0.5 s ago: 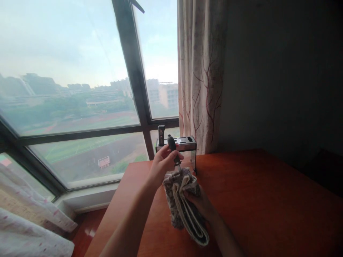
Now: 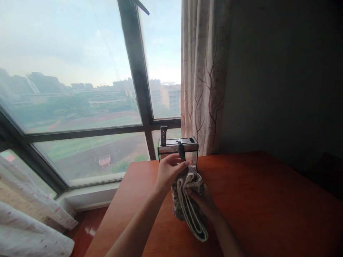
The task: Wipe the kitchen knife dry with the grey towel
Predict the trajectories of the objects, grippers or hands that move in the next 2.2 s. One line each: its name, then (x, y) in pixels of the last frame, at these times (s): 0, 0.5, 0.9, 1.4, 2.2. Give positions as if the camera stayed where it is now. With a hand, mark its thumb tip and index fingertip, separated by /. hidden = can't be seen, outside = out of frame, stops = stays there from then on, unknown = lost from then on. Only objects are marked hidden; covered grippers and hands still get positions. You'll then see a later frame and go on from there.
black-handled knife-like steel rod: (184, 163) (169, 147) (168, 136) (175, 108) (172, 111)
folded grey towel: (189, 201) (191, 194) (198, 192) stops
left hand: (189, 164)/(184, 160) (165, 137)/(164, 134) (165, 124)/(164, 122) (175, 96)/(173, 93) (173, 100)/(172, 96)
right hand: (187, 189)/(184, 184) (189, 187)/(188, 184) (199, 181)/(197, 178) (202, 177)/(199, 177) (202, 177)/(199, 177)

